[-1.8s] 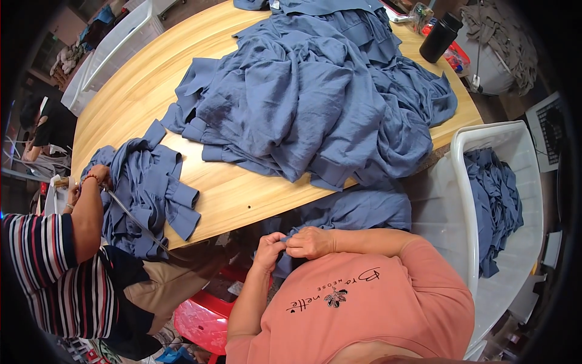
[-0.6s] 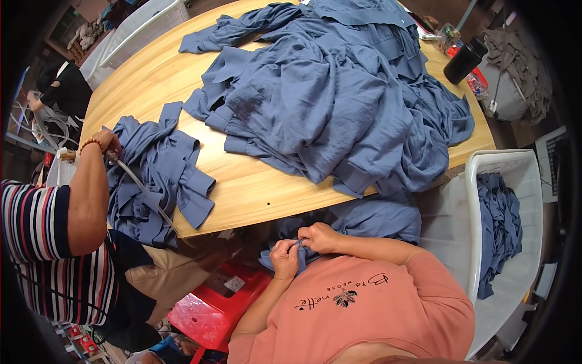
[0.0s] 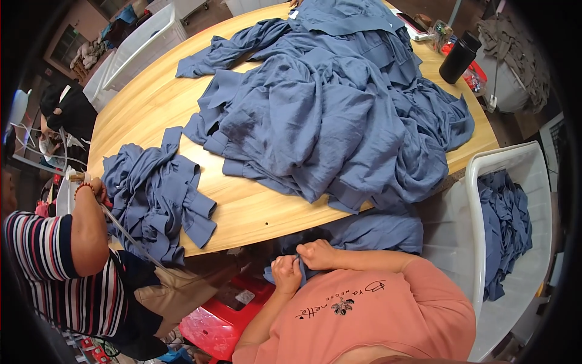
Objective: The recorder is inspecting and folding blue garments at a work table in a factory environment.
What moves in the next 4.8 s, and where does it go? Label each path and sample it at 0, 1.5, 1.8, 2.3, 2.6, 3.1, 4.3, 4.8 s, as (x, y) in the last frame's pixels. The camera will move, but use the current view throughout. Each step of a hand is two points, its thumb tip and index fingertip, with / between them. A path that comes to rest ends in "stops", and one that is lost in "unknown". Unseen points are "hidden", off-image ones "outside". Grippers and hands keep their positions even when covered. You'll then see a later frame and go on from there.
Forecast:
blue buttoned garment: (368, 233) (404, 234) (404, 234) hidden hidden hidden hidden hidden
blue buttoned garment: (296, 123) (347, 212) (382, 290) (324, 257) (328, 252) (380, 231) (376, 234) (373, 233)
left hand: (296, 259)/(294, 258) outside (234, 312)/(242, 317) (240, 276)/(240, 278) (295, 258)/(291, 248) (287, 248)/(284, 253) (304, 252)/(300, 243) (296, 251)/(297, 247)
right hand: (303, 254)/(305, 252) (330, 214)/(344, 185) (441, 265)/(459, 219) (348, 254)/(342, 232) (341, 243)/(340, 236) (294, 259)/(297, 251) (303, 275)/(305, 269) (310, 270)/(315, 265)

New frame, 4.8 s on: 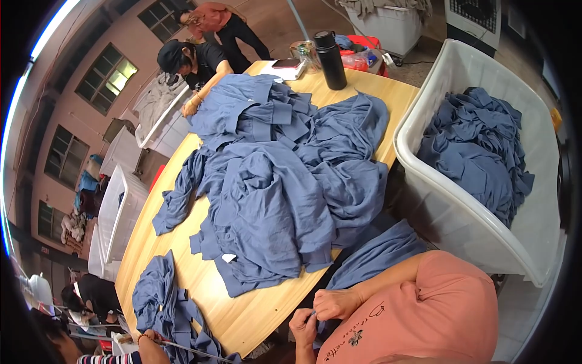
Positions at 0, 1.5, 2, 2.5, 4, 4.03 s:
blue buttoned garment: (368, 259) (371, 257) (355, 272) (354, 275) (349, 280) (349, 280)
right hand: (327, 322)/(329, 317) (327, 320)/(322, 319) (327, 313)/(322, 311) (325, 305)/(328, 301) (326, 314)/(323, 313) (326, 314)/(323, 314)

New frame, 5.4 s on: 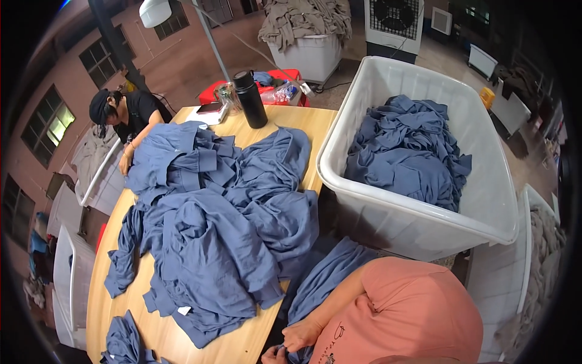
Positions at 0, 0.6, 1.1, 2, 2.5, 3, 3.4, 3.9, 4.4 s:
blue buttoned garment: (326, 276) (323, 279) (322, 282) (313, 293) (307, 318) (312, 329) (309, 312) (319, 295) (322, 288)
left hand: (281, 348)/(281, 347) (284, 349)/(287, 345) (286, 348)/(285, 345) (293, 333)/(293, 332) (282, 344)/(277, 348) (294, 357)/(303, 358) outside/(298, 361) (286, 347)/(284, 346) (302, 353)/(301, 351)
right hand: (300, 350)/(299, 346) (294, 350)/(293, 347) (294, 346)/(288, 346) (295, 328)/(298, 325) (290, 324)/(296, 319) (297, 344)/(287, 341) (309, 354)/(301, 360) (306, 345)/(306, 342) (306, 348)/(301, 349)

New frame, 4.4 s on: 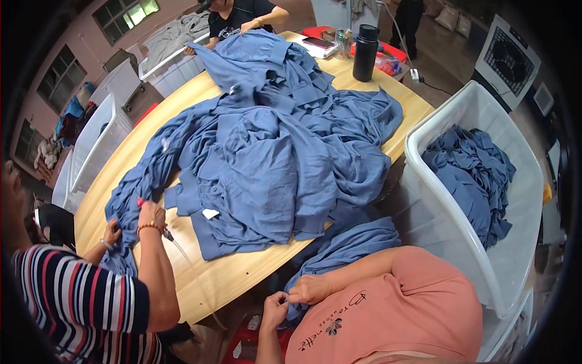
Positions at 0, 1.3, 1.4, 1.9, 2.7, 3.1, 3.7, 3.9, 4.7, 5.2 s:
blue buttoned garment: (346, 250) (337, 256) (335, 257) (333, 257) (328, 257) (375, 233) stops
blue buttoned garment: (259, 177) (259, 177) (259, 177) (259, 177) (260, 190) (303, 225) (301, 311) (294, 319) (313, 253) (311, 263)
left hand: (289, 303)/(290, 300) (292, 301)/(290, 297) (291, 300)/(289, 296) (287, 300)/(287, 298) (228, 185)/(229, 180) (395, 305)/(388, 295) outside outside (283, 289)/(252, 258) (247, 300)/(228, 295)
right hand: (300, 299)/(295, 297) (299, 299)/(297, 297) (296, 297)/(293, 296) (298, 293)/(297, 292) (300, 285)/(292, 281) (288, 258)/(274, 235) (328, 292)/(306, 269) (371, 295)/(366, 269) (334, 249)/(325, 244) (391, 227)/(380, 219)

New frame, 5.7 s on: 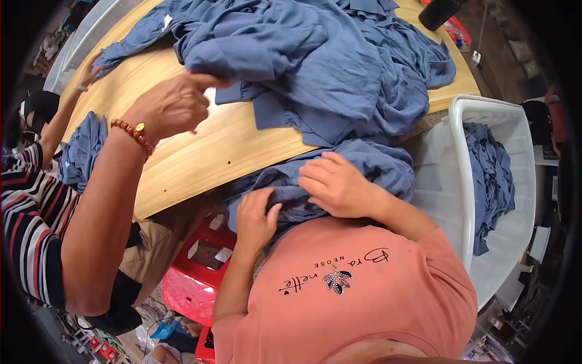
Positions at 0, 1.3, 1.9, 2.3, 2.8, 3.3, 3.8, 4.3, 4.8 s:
blue buttoned garment: (305, 180) (338, 176) (341, 176) (344, 176) (344, 174) (344, 173) (344, 175) (348, 171) (343, 174)
left hand: (276, 206)/(270, 191) (283, 186)/(282, 181) (289, 196)/(289, 194) (290, 198)/(291, 196) (293, 197)/(291, 192) (290, 198)/(288, 191) (285, 193)/(285, 190) (279, 181)/(275, 177) (281, 202)/(278, 201)
right hand: (320, 191)/(309, 185) (308, 200)/(302, 197) (302, 202)/(298, 201) (300, 199)/(297, 198) (302, 197)/(301, 195) (297, 194)/(296, 193) (297, 194)/(299, 190) (309, 176)/(312, 170) (294, 199)/(286, 194)

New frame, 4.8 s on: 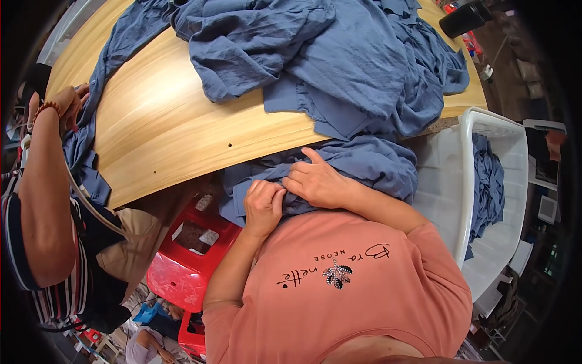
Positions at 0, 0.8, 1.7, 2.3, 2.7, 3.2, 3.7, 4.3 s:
left hand: (282, 192)/(279, 190) (283, 201)/(276, 209) (279, 181)/(275, 178) (284, 191)/(284, 188) (287, 183)/(287, 184) (285, 185)/(286, 185) (281, 186)/(284, 182) (274, 188)/(276, 183)
right hand: (297, 189)/(289, 183) (302, 190)/(289, 183) (305, 192)/(300, 187) (306, 190)/(301, 186) (302, 202)/(298, 199) (301, 194)/(300, 190) (295, 195)/(295, 192) (288, 190)/(289, 183)

